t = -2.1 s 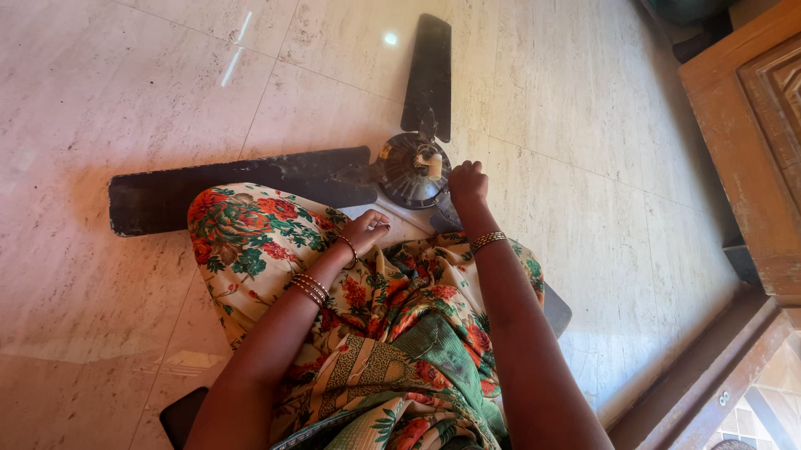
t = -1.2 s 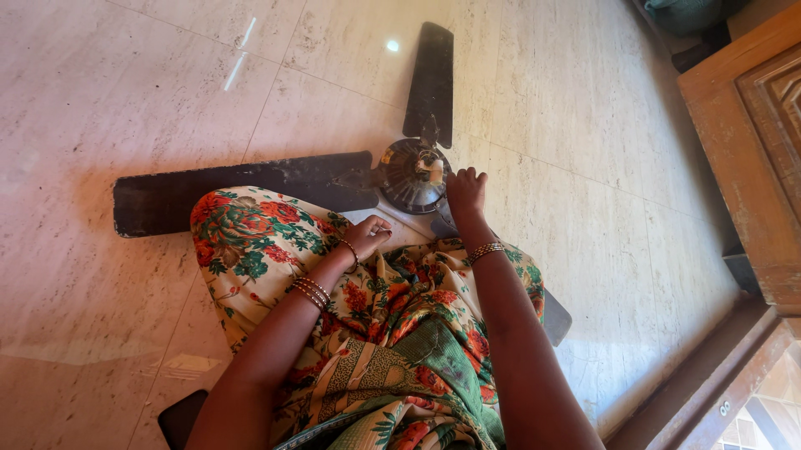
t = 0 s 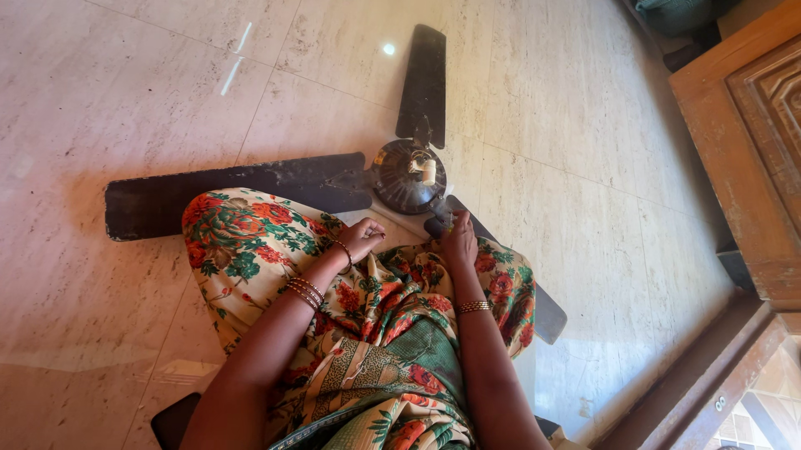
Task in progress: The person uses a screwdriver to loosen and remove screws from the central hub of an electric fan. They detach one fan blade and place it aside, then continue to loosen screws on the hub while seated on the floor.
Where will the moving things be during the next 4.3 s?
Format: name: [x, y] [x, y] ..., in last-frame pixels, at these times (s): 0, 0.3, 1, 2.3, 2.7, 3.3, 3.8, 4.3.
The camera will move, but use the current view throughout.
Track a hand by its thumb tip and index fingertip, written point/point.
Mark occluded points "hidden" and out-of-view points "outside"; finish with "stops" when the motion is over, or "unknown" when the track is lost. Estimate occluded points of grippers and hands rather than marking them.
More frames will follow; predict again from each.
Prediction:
yellow-handled screwdriver: [449, 221] [450, 223] [466, 198] [449, 200] [452, 200] [450, 201] [446, 204] [446, 206]
right hand: [445, 229]/[459, 213] [444, 227]/[458, 218] [468, 196]/[479, 188] [451, 202]/[455, 186] [455, 200]/[466, 192] [456, 202]/[463, 191] [453, 202]/[458, 194] [455, 202]/[456, 196]

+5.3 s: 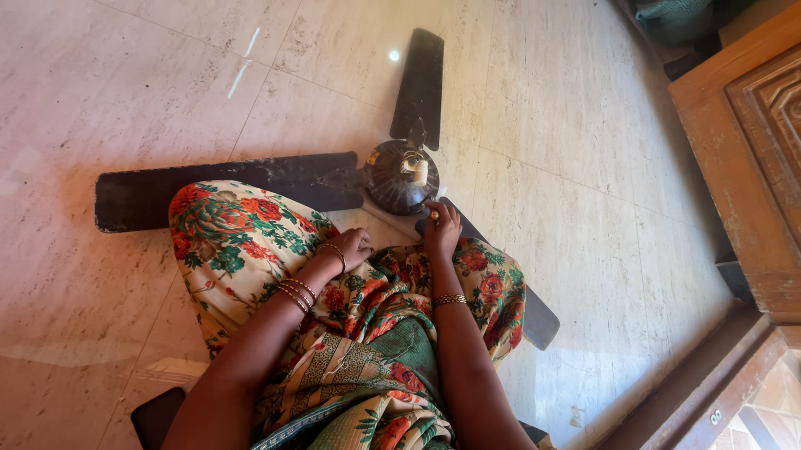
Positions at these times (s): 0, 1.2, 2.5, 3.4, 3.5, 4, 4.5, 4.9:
yellow-handled screwdriver: [434, 215] [425, 192] [417, 196] [413, 200] [415, 198] [417, 198] [413, 198] [420, 202]
left hand: [372, 249]/[367, 240] [372, 270]/[359, 273] [376, 271]/[370, 265] stops
right hand: [431, 213]/[430, 205] [422, 197]/[429, 193] [417, 202]/[425, 203] [422, 204]/[418, 200] [421, 202]/[417, 195] [417, 202]/[425, 202] [423, 201]/[418, 197] [414, 200]/[429, 209]

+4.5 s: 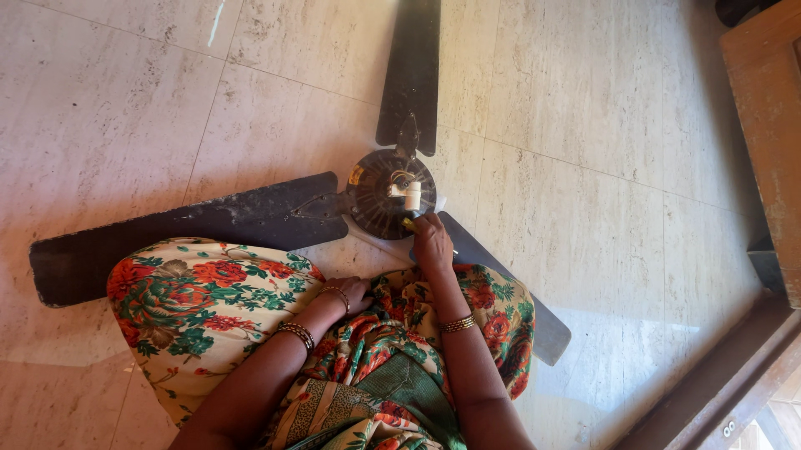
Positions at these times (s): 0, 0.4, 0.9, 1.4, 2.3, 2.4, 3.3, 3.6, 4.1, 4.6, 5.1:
yellow-handled screwdriver: [409, 225] [418, 227] [416, 227] [411, 227] [414, 225] [415, 224] [420, 224] [477, 206] [465, 200] [437, 212] [432, 213]
right hand: [421, 228]/[415, 223] [410, 226]/[429, 233] [415, 227]/[424, 231] [420, 233]/[421, 226] [417, 229]/[423, 226] [417, 230]/[423, 228] [419, 230]/[426, 227] [475, 211]/[477, 208] [454, 200]/[461, 204] [424, 220]/[436, 218] [426, 220]/[436, 215]

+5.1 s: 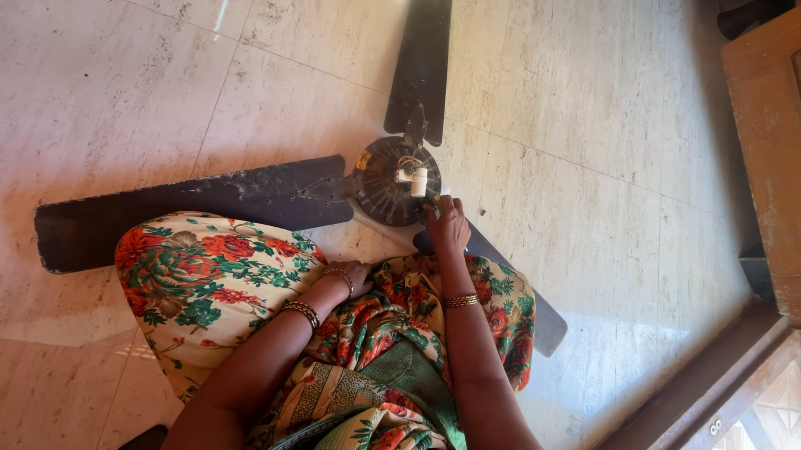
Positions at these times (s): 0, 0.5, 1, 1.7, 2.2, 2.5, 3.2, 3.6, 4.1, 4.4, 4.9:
yellow-handled screwdriver: [436, 201] [436, 203] [426, 203] [435, 202] [434, 201] [436, 201] [430, 202] [432, 201] [434, 198] [488, 191] [504, 209]
right hand: [429, 208]/[440, 204] [432, 207]/[440, 206] [439, 209]/[433, 204] [431, 207]/[440, 208] [433, 207]/[438, 208] [430, 208]/[438, 205] [433, 208]/[434, 199] [430, 206]/[438, 205] [436, 208]/[439, 202] [481, 200]/[482, 200] [488, 215]/[498, 213]

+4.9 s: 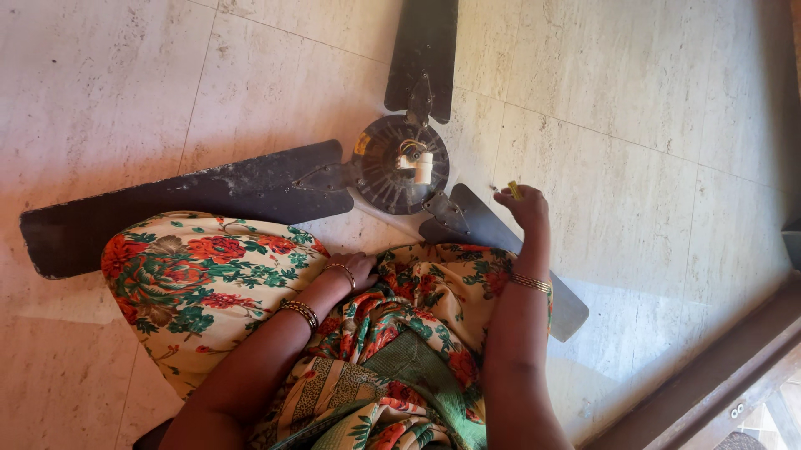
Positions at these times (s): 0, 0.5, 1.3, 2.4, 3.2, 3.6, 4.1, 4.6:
yellow-handled screwdriver: [513, 190] [566, 260] [557, 211] [342, 171] [347, 169] [345, 168] [350, 175] [345, 164]
dark brown fan blade: [511, 250] [531, 255] [548, 264] stops
left hand: [376, 279]/[368, 267] [374, 275]/[368, 262] [378, 275]/[371, 262] [346, 177]/[350, 167] [356, 174]/[353, 164] [350, 174]/[356, 160] [364, 177]/[355, 170] [352, 171]/[353, 153]
right hand: [496, 197]/[507, 194] [548, 253]/[548, 259] [549, 204]/[549, 199] [381, 268]/[388, 255] stops

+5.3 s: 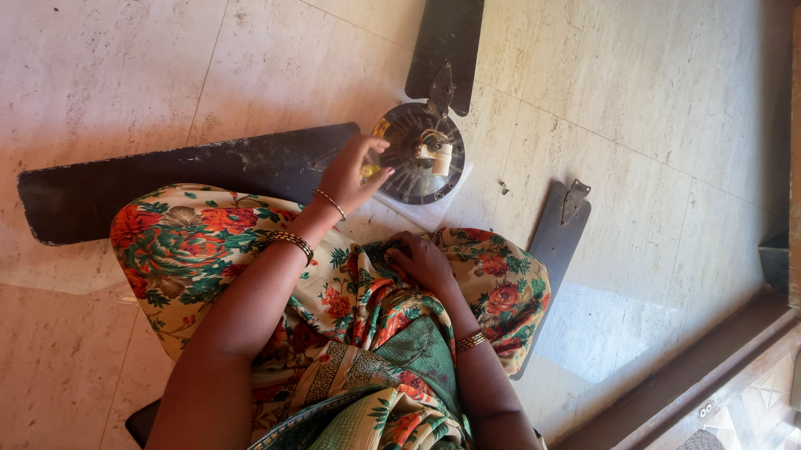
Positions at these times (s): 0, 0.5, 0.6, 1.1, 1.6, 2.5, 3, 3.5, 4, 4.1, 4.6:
left hand: [391, 168]/[385, 145] [386, 163]/[381, 145] [385, 162]/[381, 142] [382, 161]/[381, 146] [386, 172]/[384, 155] [383, 163]/[378, 155] [388, 161]/[376, 150] [381, 163]/[384, 155] [379, 164]/[380, 156] [377, 166]/[379, 156] [372, 168]/[379, 157]

